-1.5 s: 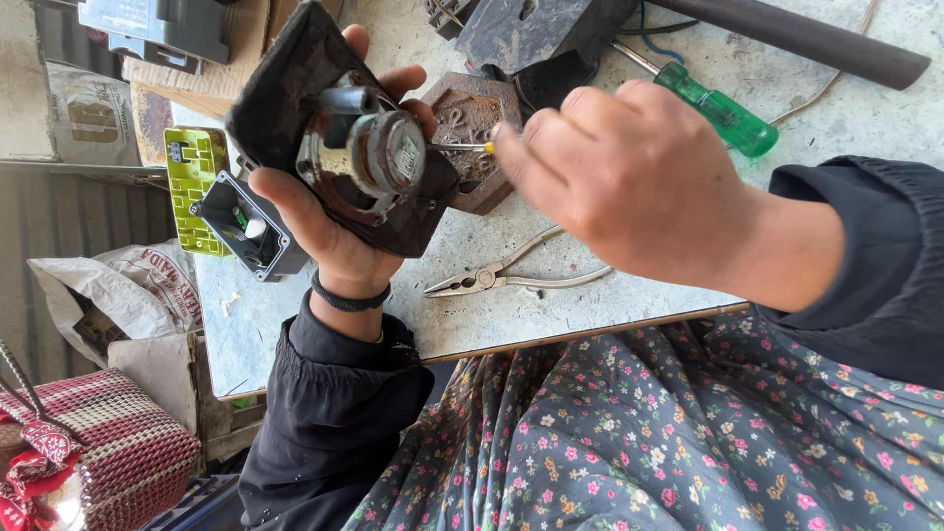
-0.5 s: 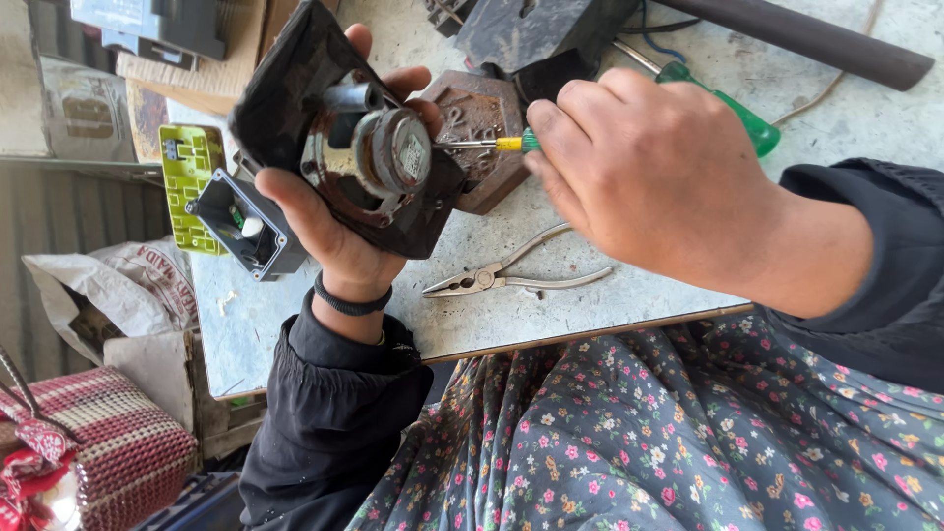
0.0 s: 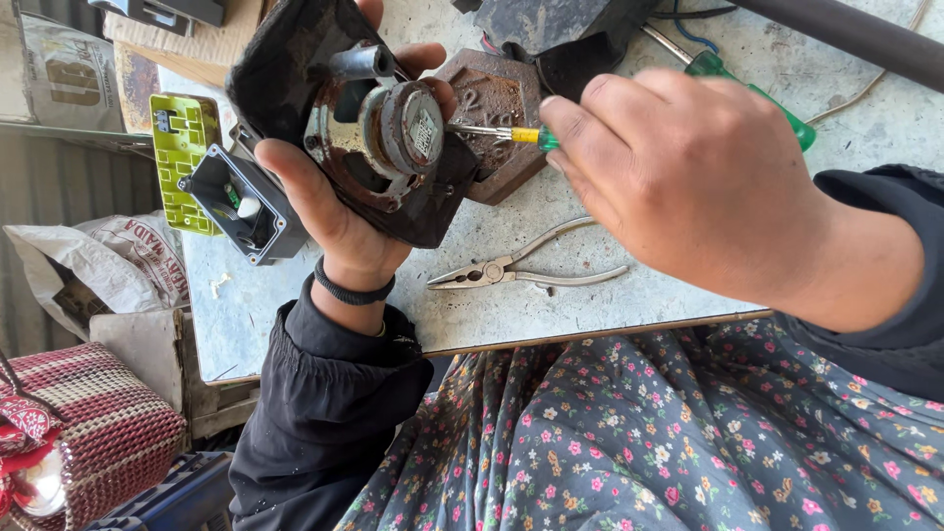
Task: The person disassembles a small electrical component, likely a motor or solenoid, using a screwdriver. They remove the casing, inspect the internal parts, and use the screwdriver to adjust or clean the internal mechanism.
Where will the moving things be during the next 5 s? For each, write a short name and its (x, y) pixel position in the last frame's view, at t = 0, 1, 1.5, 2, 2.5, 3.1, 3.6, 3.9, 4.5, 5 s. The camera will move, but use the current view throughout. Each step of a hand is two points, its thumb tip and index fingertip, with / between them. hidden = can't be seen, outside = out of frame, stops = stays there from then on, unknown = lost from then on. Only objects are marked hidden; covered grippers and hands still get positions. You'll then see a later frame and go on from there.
small speaker on black plastic mounting panel: (361, 121) (364, 119) (365, 119) (365, 120) (342, 132) (349, 137) (372, 145) (392, 145) (372, 142) (378, 139)
green screwdriver with yellow collar: (543, 137) (531, 128) (525, 129) (534, 123) (518, 215) (521, 216) (529, 222) (520, 223) (525, 217) (506, 204)
left hand: (256, 163)/(359, 39) (263, 149)/(362, 38) (258, 153)/(350, 45) (260, 154)/(352, 45) (287, 200)/(339, 67) (318, 228)/(347, 75) (358, 270)/(343, 44) (382, 280)/(358, 45) (350, 239)/(333, 46) (371, 248)/(326, 44)
right hand: (569, 164)/(553, 107) (586, 159)/(545, 112) (588, 160)/(533, 117) (574, 153)/(542, 116) (537, 233)/(518, 196) (536, 216)/(511, 215) (546, 215)/(516, 224) (543, 241)/(512, 209) (532, 237)/(503, 206) (567, 219)/(491, 195)

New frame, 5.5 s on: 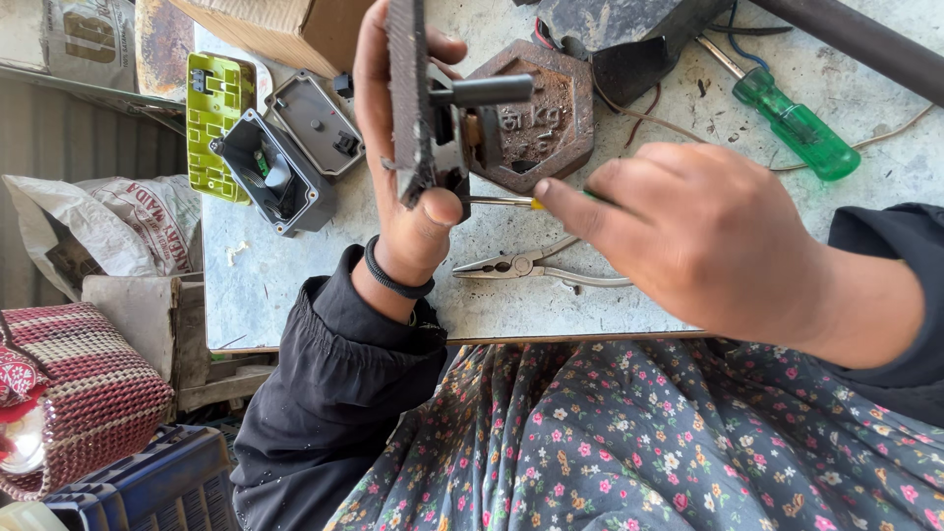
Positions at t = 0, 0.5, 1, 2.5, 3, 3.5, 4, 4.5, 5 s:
small speaker on black plastic mounting panel: (438, 111) (441, 110) (438, 111) (414, 111) (431, 123) (431, 121) (435, 120) (431, 112) (421, 113)
green screwdriver with yellow collar: (543, 204) (569, 207) (571, 210) (569, 212) (571, 216) (565, 210) (545, 195) (548, 187) (566, 185)
left hand: (438, 235)/(381, 16) (445, 235)/(386, 17) (435, 228)/(378, 19) (386, 203)/(374, 16) (403, 229)/(402, 9) (420, 228)/(392, 15) (427, 227)/(386, 16) (426, 224)/(379, 22) (422, 226)/(368, 17)
right hand: (607, 240)/(553, 193) (585, 233)/(568, 184) (581, 234)/(567, 182) (592, 228)/(557, 203) (589, 229)/(549, 206) (588, 233)/(553, 184) (588, 211)/(539, 180) (591, 194)/(541, 162) (587, 207)/(587, 160)

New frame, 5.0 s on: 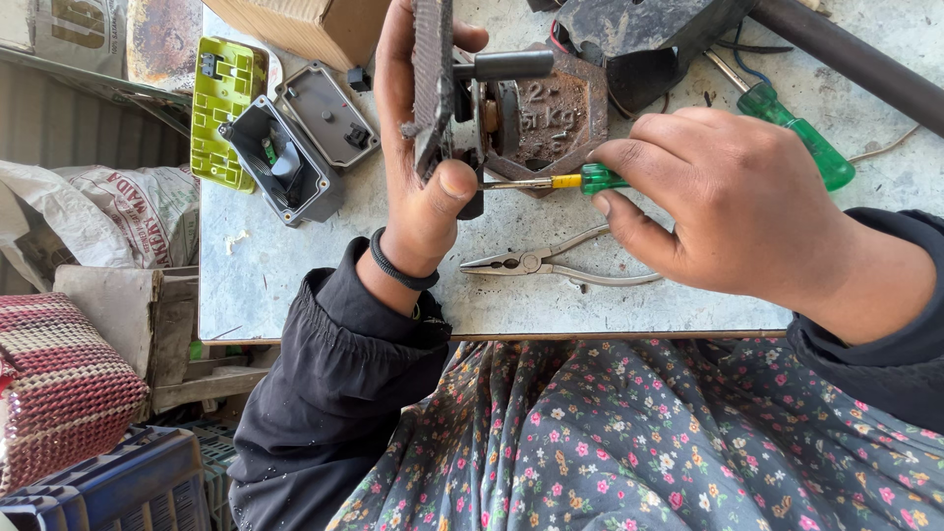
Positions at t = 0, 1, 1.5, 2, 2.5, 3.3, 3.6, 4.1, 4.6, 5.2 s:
small speaker on black plastic mounting panel: (457, 97) (420, 93) (483, 99) (504, 100) (478, 81) (454, 33) (453, 45) (449, 46) (452, 46) (452, 33)
green screwdriver with yellow collar: (587, 180) (596, 158) (622, 218) (593, 228) (590, 195) (584, 151) (587, 147) (587, 143) (575, 156) (572, 153)
left hand: (458, 204)/(406, 2) (411, 156)/(379, 12) (518, 174)/(440, 15) (534, 200)/(453, 15) (515, 184)/outside (504, 141)/outside (516, 150)/outside (518, 151)/outside (518, 156)/outside (525, 150)/outside
right hand: (605, 203)/(609, 157) (617, 171)/(609, 137) (561, 225)/(573, 192) (556, 213)/(558, 181) (554, 186)/(551, 163) (545, 151)/(543, 119) (548, 150)/(543, 106) (563, 141)/(541, 107) (551, 148)/(544, 118) (554, 153)/(543, 110)

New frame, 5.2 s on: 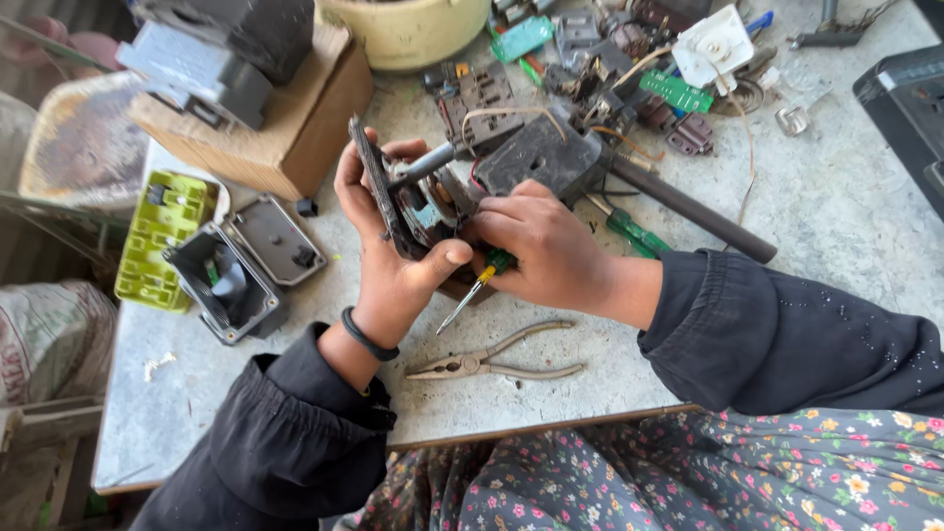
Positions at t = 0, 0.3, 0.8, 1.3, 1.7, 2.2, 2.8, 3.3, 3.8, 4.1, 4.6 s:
small speaker on black plastic mounting panel: (413, 192) (414, 188) (346, 195) (369, 207) (379, 208) stops
green screwdriver with yellow collar: (493, 268) (492, 267) (488, 237) (478, 251) (477, 257) (480, 254) (478, 250) (482, 249) (487, 264) (486, 259) (494, 258)
left hand: (469, 261)/(363, 145) (469, 256)/(365, 140) (279, 192)/(324, 142) (303, 234)/(360, 137) (329, 253)/(372, 129) (331, 257)/(372, 129) (311, 242)/(382, 132) (315, 244)/(383, 133) (320, 247)/(373, 130) (335, 254)/(382, 131) (322, 261)/(379, 129)
right hand: (480, 269)/(472, 240) (481, 269)/(472, 239) (499, 253)/(477, 220) (488, 272)/(462, 239) (490, 270)/(461, 261) (489, 279)/(469, 246) (482, 277)/(467, 240) (490, 274)/(475, 241) (496, 281)/(475, 266) (495, 271)/(476, 267) (508, 263)/(483, 269)

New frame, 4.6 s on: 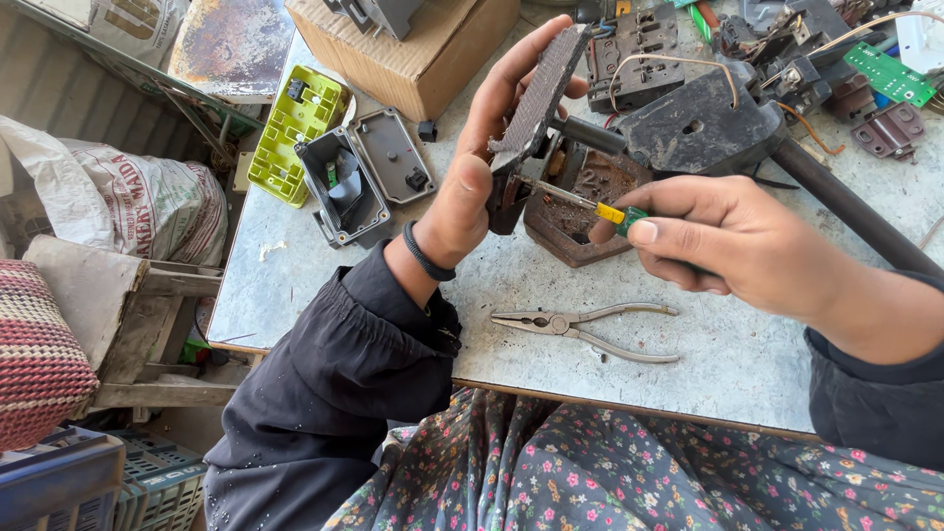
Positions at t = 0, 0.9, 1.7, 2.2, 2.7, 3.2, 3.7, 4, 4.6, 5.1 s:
small speaker on black plastic mounting panel: (534, 130) (554, 124) (553, 124) (546, 121) (550, 131) (549, 128) (529, 122) (527, 123) (539, 125) (540, 125)
green screwdriver with yellow collar: (627, 220) (631, 215) (641, 210) (642, 192) (637, 183) (631, 207) (635, 203) (627, 219) (623, 231) (625, 236)
left hand: (462, 180)/(545, 37) (530, 168)/(550, 56) (519, 156)/(548, 57) (510, 149)/(540, 53) (520, 151)/(549, 59) (515, 147)/(555, 51) (478, 138)/(526, 34) (465, 159)/(527, 35) (480, 182)/(539, 44) (489, 200)/(544, 46)
right hand: (645, 229)/(608, 228) (642, 242)/(626, 190) (636, 236)/(619, 191) (643, 216)/(626, 160) (667, 206)/(617, 175) (635, 236)/(619, 186) (643, 225)/(619, 191) (640, 231)/(602, 210) (648, 222)/(595, 225) (650, 216)/(593, 246)

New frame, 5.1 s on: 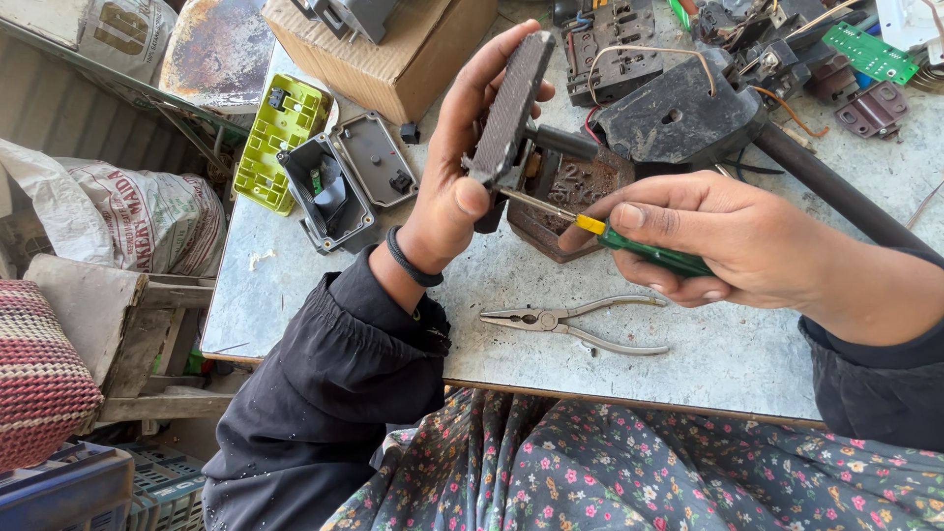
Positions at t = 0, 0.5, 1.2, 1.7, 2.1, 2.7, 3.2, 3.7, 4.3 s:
green screwdriver with yellow collar: (608, 232) (600, 209) (613, 185) (630, 192) (623, 189) (623, 195) (613, 195) (598, 188) (605, 190)
left hand: (462, 204)/(516, 45) (494, 200)/(508, 49) (510, 190)/(509, 45) (508, 182)/(509, 46) (498, 174)/(504, 46) (493, 163)/(516, 51) (492, 158)/(513, 53) stops
right hand: (630, 210)/(577, 243) (621, 249)/(599, 191) (656, 211)/(612, 165) (639, 220)/(638, 174) (627, 216)/(636, 148) (618, 224)/(632, 173) (618, 218)/(613, 175) (633, 223)/(605, 176) (623, 213)/(612, 178)

